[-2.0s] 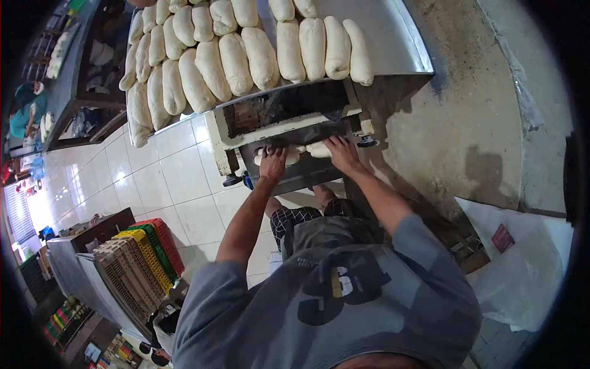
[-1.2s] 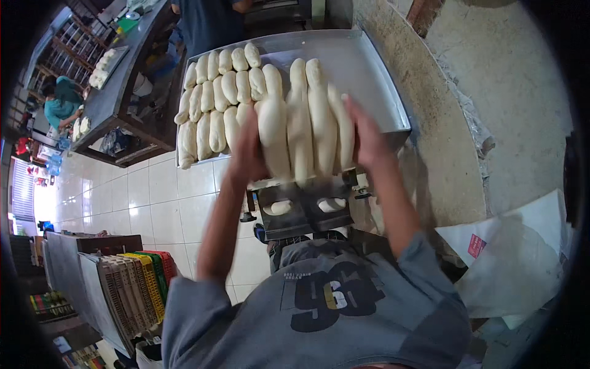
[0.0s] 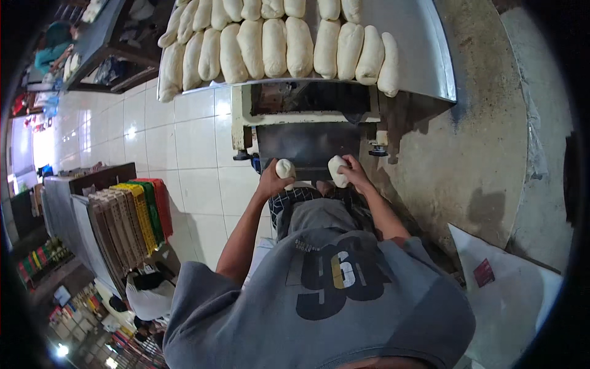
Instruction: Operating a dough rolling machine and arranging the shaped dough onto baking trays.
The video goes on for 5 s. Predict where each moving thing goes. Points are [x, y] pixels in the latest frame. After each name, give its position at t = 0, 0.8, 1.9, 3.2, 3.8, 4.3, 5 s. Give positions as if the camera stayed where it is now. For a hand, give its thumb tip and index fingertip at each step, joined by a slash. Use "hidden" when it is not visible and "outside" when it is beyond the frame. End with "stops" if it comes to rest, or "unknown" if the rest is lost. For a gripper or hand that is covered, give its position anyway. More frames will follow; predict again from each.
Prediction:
dough roll: [286, 170] [269, 199] [256, 237] [243, 248] outside hidden hidden
dough roll: [338, 171] [301, 171] [279, 219] [260, 242] outside hidden hidden
dough roll: hidden [328, 156] [290, 208] [276, 236] outside outside outside
dough roll: hidden [223, 209] [223, 209] [287, 224] outside outside outside
dough roll: hidden hidden hidden [344, 148] outside outside outside
dough roll: hidden hidden hidden [288, 156] [288, 156] [285, 159] [276, 205]
left hand: [293, 180]/[285, 168] [250, 188]/[272, 179] [242, 224]/[267, 204] [251, 239]/[265, 233] outside [285, 217]/[283, 218] [259, 192]/[273, 189]
right hand: [338, 171]/[339, 161] [295, 158]/[287, 162] [284, 199]/[283, 189] [335, 165]/[334, 145] outside [296, 170]/[296, 159] [268, 189]/[274, 183]

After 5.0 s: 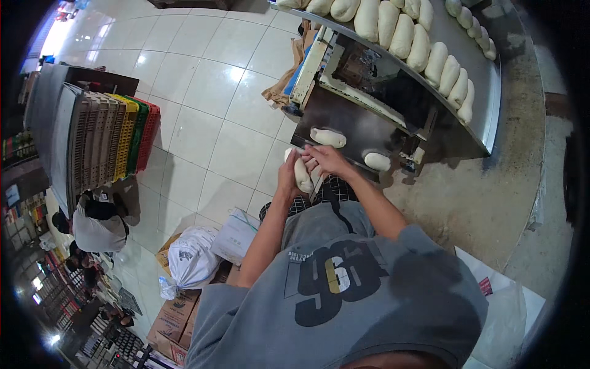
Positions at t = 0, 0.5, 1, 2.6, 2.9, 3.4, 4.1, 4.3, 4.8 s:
dough roll: [301, 173] [287, 190] [300, 184] [262, 197] [264, 202] [247, 206] [284, 171] [355, 97] [455, 27]
dough roll: [328, 137] [312, 164] [320, 183] [276, 190] [280, 195] [257, 201] [303, 170] [381, 110] [467, 38]
dough roll: [377, 161] [377, 161] [368, 161] [292, 182] [297, 190] [273, 197] [323, 172] [405, 129] [477, 50]
dough roll: hidden hidden hidden [373, 145] [356, 153] [292, 188] [345, 171] [424, 138] [486, 62]
dough roll: hidden hidden hidden [335, 129] [335, 129] [335, 129] [371, 161] [456, 138] [493, 72]
left hand: [293, 152]/[305, 156] [275, 171]/[297, 166] [295, 162]/[324, 168] [249, 181]/[270, 171] [254, 182]/[280, 174] [261, 187]/[271, 180] [299, 146]/[320, 148] [403, 50]/[431, 69] [375, 93]/[373, 104]
right hand: [304, 153]/[307, 152] [314, 159]/[314, 148] [369, 169]/[372, 156] [368, 154]/[371, 139] [359, 164]/[367, 141] [329, 157]/[316, 156] [387, 167]/[376, 147] [468, 143]/[470, 121] [428, 130]/[424, 131]

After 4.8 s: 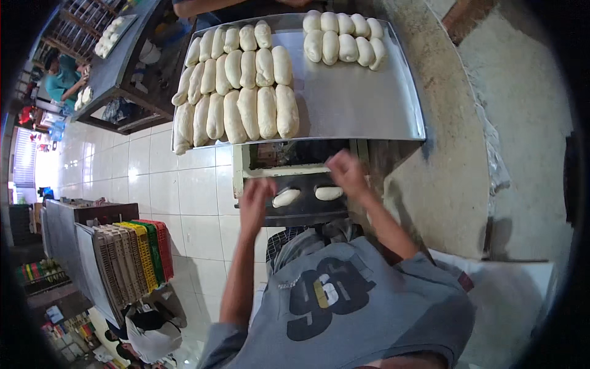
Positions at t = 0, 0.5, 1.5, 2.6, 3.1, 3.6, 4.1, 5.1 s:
dough roll: [328, 193] [323, 198] [256, 262] [263, 261] [257, 262] [249, 281] [265, 230] [304, 73]
dough roll: [287, 197] [287, 197] [267, 251] [275, 252] [267, 251] [258, 274] [282, 225] [324, 74]
dough roll: hidden hidden [277, 198] [286, 240] [276, 240] [266, 265] [299, 220] [341, 73]
dough roll: hidden hidden [317, 190] [328, 208] [284, 239] [280, 259] [322, 227] [359, 75]
dough roll: hidden hidden hidden hidden [319, 184] [321, 191] [338, 217] [374, 80]
left hand: [258, 183]/[267, 187] [279, 238]/[281, 237] [244, 253]/[261, 238] [247, 250]/[268, 240] [238, 254]/[253, 241] [236, 269]/[249, 258] [250, 212]/[270, 206] [276, 277]/[280, 280]
right hand: [336, 167]/[337, 167] [316, 202]/[324, 185] [271, 240]/[271, 230] [326, 210]/[324, 198] [284, 222]/[276, 229] [321, 197]/[319, 180] [331, 220]/[331, 193] [290, 205]/[282, 186]

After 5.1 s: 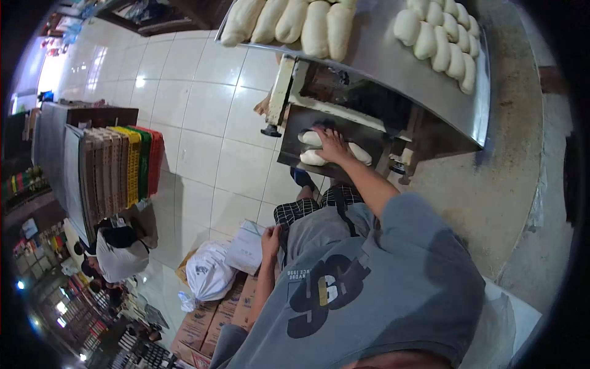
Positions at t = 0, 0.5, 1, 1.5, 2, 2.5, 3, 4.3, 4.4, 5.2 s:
dough roll: [313, 158] [263, 201] [274, 208] [273, 209] [272, 210] [269, 209] [238, 226] [387, 56] stops
dough roll: [312, 138] [315, 156] [298, 170] [289, 186] [279, 204] [286, 204] [254, 218] [410, 66] stops
dough roll: [360, 154] [360, 154] [360, 154] [346, 157] [296, 199] [303, 199] [272, 206] [426, 78] stops
dough roll: hidden hidden hidden hidden [370, 152] [317, 189] hidden [442, 90] stops
dough roll: hidden hidden hidden hidden [308, 138] [308, 138] [301, 140] [456, 99] stops
dough roll: hidden hidden hidden hidden hidden hidden hidden [372, 159] [372, 159] [301, 188]
left hand: [277, 224]/[279, 228] [272, 178]/[285, 181] [263, 184]/[284, 176] unknown
right hand: [319, 152]/[317, 128] [296, 179]/[296, 168] [293, 180]/[301, 160] [340, 167]/[346, 152] [334, 169]/[331, 157] [307, 183]/[313, 167] [300, 156]/[299, 135] [458, 131]/[456, 131] [410, 150]/[407, 149] [308, 167]/[311, 159]

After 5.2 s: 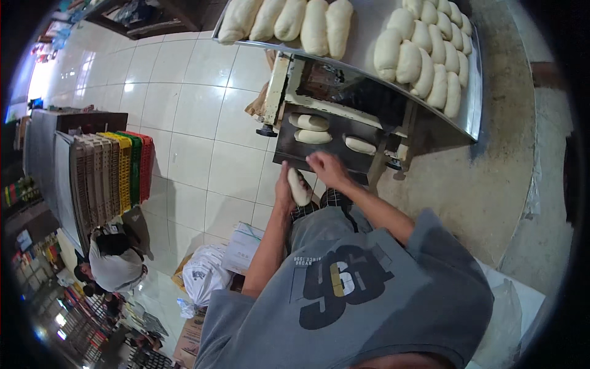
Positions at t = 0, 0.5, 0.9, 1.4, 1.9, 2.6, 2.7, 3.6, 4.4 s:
dough roll: [298, 186] [274, 205] [275, 210] [276, 209] [276, 204] [255, 209] [257, 204] outside outside
dough roll: [313, 137] [294, 171] [287, 203] [291, 205] [292, 200] [268, 206] [272, 201] outside outside
dough roll: [309, 122] [309, 122] [303, 141] [306, 198] [308, 192] [283, 199] [288, 195] outside outside
dough roll: [360, 145] [360, 145] [360, 145] [360, 145] [324, 180] [303, 192] [309, 188] outside outside
dough roll: hidden hidden hidden hidden [363, 149] [336, 170] [329, 177] outside outside
dough roll: hidden hidden hidden hidden [309, 143] [309, 143] [309, 143] [301, 147] [276, 196]
dough roll: hidden hidden hidden hidden hidden hidden hidden [304, 131] [301, 146]
left hand: [281, 165]/[295, 175] [249, 191]/[271, 179] [257, 189]/[285, 184] [260, 192]/[282, 187] [263, 183]/[285, 181] [242, 184]/[267, 179] [241, 180]/[265, 175] [275, 197]/[276, 199] [262, 180]/[277, 186]
right hand: [306, 164]/[308, 156] [295, 167]/[298, 156] [305, 146]/[305, 129] [314, 166]/[316, 156] [319, 181]/[325, 163] [336, 166]/[339, 154] [329, 171]/[326, 157] [306, 148]/[311, 131] [300, 155]/[301, 135]

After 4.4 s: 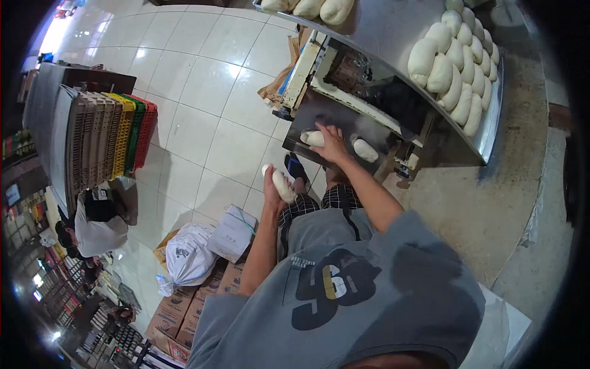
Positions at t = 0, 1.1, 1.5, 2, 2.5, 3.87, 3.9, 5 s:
dough roll: [280, 184] [305, 186] [284, 195] [288, 191] [266, 205] hidden hidden hidden
dough roll: [313, 138] [321, 179] [300, 192] [303, 188] [277, 203] hidden hidden hidden
dough roll: [365, 150] [337, 169] [319, 185] [319, 183] [291, 197] hidden hidden hidden
dough roll: hidden [379, 148] [366, 148] [335, 177] [311, 181] outside outside hidden
dough roll: hidden [328, 125] [328, 125] [328, 125] [321, 127] outside outside hidden
dough roll: hidden hidden hidden hidden [379, 148] [359, 151] [358, 158] [289, 191]
dough roll: hidden hidden hidden hidden [333, 112] [333, 112] [333, 112] [299, 177]
left hand: [269, 166]/[282, 174] [295, 163]/[312, 165] [271, 174]/[295, 173] [276, 168]/[301, 166] [244, 194]/[258, 189] [293, 192]/[290, 193] [296, 186]/[293, 187] [271, 177]/[288, 169]
right hand: [311, 147]/[315, 128] [328, 169]/[334, 150] [366, 160]/[370, 135] [347, 159]/[325, 162] [324, 141]/[324, 122] [356, 162]/[366, 145] [352, 161]/[363, 145] [315, 162]/[315, 149]

